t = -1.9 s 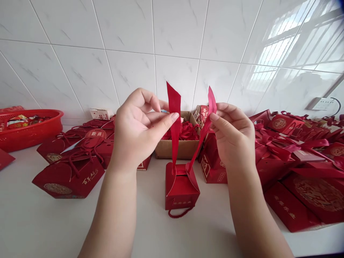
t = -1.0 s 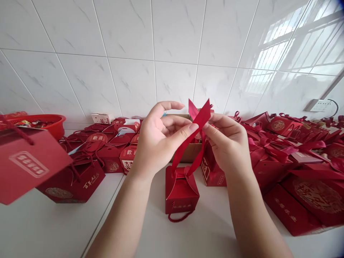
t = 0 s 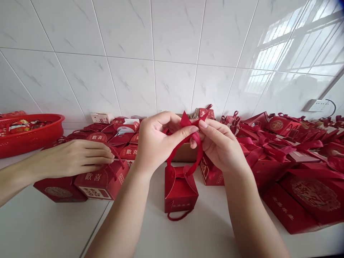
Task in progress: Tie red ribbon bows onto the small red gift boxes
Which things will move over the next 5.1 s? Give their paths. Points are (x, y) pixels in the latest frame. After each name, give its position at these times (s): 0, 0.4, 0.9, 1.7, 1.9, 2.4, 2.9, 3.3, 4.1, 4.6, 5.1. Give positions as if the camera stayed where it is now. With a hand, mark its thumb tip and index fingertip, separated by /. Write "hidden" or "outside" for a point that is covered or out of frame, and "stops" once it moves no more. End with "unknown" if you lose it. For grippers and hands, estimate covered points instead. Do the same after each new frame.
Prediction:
red gift box with round gold emblem: (181, 190) (181, 190) (181, 190) (181, 190) (181, 190) (181, 190) (181, 190) (181, 190) (180, 205) (182, 202) (183, 202)
red satin ribbon: (193, 129) (192, 130) (192, 141) (189, 137) (187, 140) (182, 174) (181, 180) (182, 182) (180, 183) (182, 184) (183, 185)
left hand: (203, 128)/(193, 132) (201, 131)/(191, 135) (186, 137)/(188, 145) (182, 139)/(178, 146) (162, 144)/(167, 141) (120, 178)/(123, 166) (107, 195)/(108, 183) (111, 193)/(112, 190) (175, 176)/(170, 183) (174, 180)/(169, 184) (170, 186)/(156, 187)
right hand: (201, 123)/(193, 131) (197, 126)/(193, 131) (202, 141)/(198, 147) (198, 137)/(192, 137) (212, 140)/(208, 141) (245, 175)/(243, 175) (243, 186)/(244, 188) (245, 189)/(246, 185) (191, 182)/(202, 188) (192, 184)/(205, 194) (196, 186)/(204, 193)

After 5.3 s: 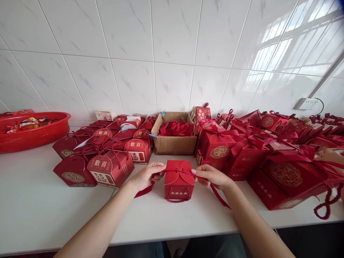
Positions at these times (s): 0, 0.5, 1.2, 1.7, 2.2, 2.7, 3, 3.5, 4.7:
red gift box with round gold emblem: (179, 182) (180, 187) (180, 187) (180, 187) (180, 187) (180, 187) (180, 187) (173, 188) (173, 190)
red satin ribbon: (179, 170) (188, 163) (186, 163) (181, 163) (178, 166) (179, 165) (179, 165) (173, 167) (173, 166)
left hand: (166, 166)/(158, 174) (182, 162)/(182, 160) (186, 170)/(188, 171) (181, 161)/(181, 160) (172, 159)/(169, 164) (169, 162)/(159, 173) (171, 166)/(165, 177) (160, 158)/(156, 165) (169, 168)/(167, 170)
right hand: (192, 171)/(197, 181) (195, 161)/(189, 160) (198, 161)/(193, 144) (187, 168)/(181, 165) (182, 169)/(178, 170) (182, 164)/(181, 169) (180, 163)/(180, 168) (178, 167)/(176, 171) (174, 167)/(176, 176)

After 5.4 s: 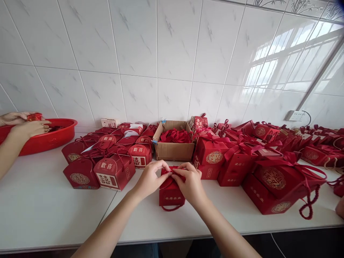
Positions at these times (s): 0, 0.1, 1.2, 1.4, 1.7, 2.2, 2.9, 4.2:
red satin ribbon: (171, 171) (171, 171) (172, 170) (173, 170) (179, 177) (179, 176) (178, 176) (176, 175)
left hand: (169, 172)/(169, 173) (169, 172)/(168, 174) (169, 173)/(168, 171) (172, 176)/(175, 177) (173, 173)/(175, 175) (171, 174)/(174, 176) (170, 172)/(171, 170) (172, 171)/(171, 180)
right hand: (174, 174)/(169, 172) (175, 174)/(170, 173) (174, 172)/(172, 178) (175, 172)/(171, 178) (184, 177)/(181, 177) (183, 172)/(183, 165) (186, 177)/(171, 180) (183, 179)/(170, 183)

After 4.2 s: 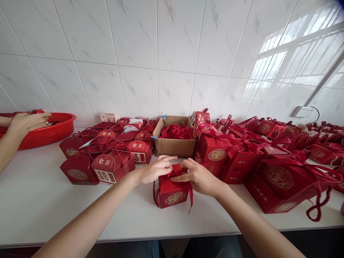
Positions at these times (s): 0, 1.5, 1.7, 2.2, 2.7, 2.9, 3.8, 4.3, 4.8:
left hand: (173, 168)/(171, 177) (170, 169)/(167, 172) (168, 170)/(164, 174) (175, 168)/(166, 174) (178, 170)/(166, 175) (178, 172)/(167, 176) (173, 168)/(174, 174) (170, 168)/(166, 177) (167, 170)/(162, 176)
right hand: (184, 177)/(170, 181) (184, 178)/(170, 181) (184, 178)/(170, 181) (186, 171)/(179, 167) (188, 169)/(186, 164) (189, 168)/(189, 165) (175, 189)/(177, 195) (185, 173)/(172, 175) (188, 175)/(172, 180)

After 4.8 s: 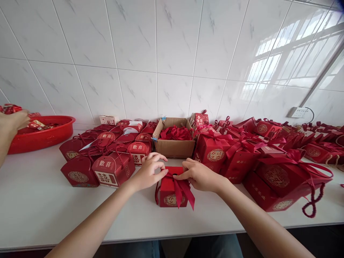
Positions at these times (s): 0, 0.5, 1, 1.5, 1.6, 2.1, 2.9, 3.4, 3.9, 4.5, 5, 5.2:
red gift box with round gold emblem: (174, 191) (173, 190) (173, 190) (173, 191) (173, 191) (174, 190) (172, 189) (172, 189) (172, 189) (188, 194) (245, 195) (249, 191)
red satin ribbon: (175, 178) (176, 175) (176, 176) (173, 178) (174, 179) (175, 176) (176, 175) (176, 173) (174, 175) (191, 181) (248, 185) (252, 181)
left hand: (167, 170)/(162, 176) (165, 159)/(168, 171) (169, 165)/(173, 169) (171, 162)/(168, 170) (170, 163)/(167, 171) (171, 168)/(165, 174) (177, 173)/(171, 180) (173, 168)/(169, 172) (153, 156)/(158, 163) (160, 165)/(159, 170) stops
right hand: (187, 175)/(172, 180) (187, 169)/(184, 162) (184, 165)/(182, 166) (175, 176)/(175, 176) (175, 177)/(176, 177) (181, 163)/(188, 168) (184, 168)/(194, 174) (184, 166)/(194, 174) (193, 202)/(186, 177) (195, 215)/(207, 172) (237, 201)/(278, 195) (237, 196)/(278, 195)

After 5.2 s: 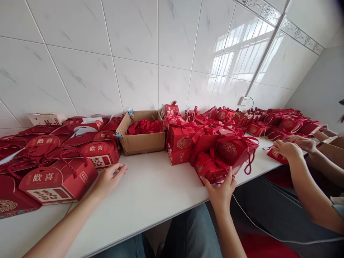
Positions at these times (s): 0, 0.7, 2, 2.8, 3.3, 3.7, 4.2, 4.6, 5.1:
red gift box with cream label: (60, 181) (60, 181) (129, 190) (130, 194) (132, 193) (132, 193) (129, 195) (131, 193) (129, 198)
red satin ribbon: hidden hidden hidden (141, 130) (142, 121) (111, 67) (150, 169) (154, 170) (154, 170)
left hand: (127, 168)/(126, 171) (129, 170)/(128, 174) (125, 210)/(123, 186) (111, 217)/(105, 198) (110, 220)/(107, 200) (109, 218)/(109, 200) (109, 213)/(108, 201) (113, 212)/(108, 201) (106, 212)/(109, 184)
right hand: (203, 176)/(231, 167) (179, 193)/(186, 181) (167, 193)/(165, 189) (148, 130)/(142, 128) (135, 106)/(138, 104) (120, 64)/(110, 67) (168, 165)/(165, 164) (168, 179)/(165, 179) (152, 210)/(149, 212)

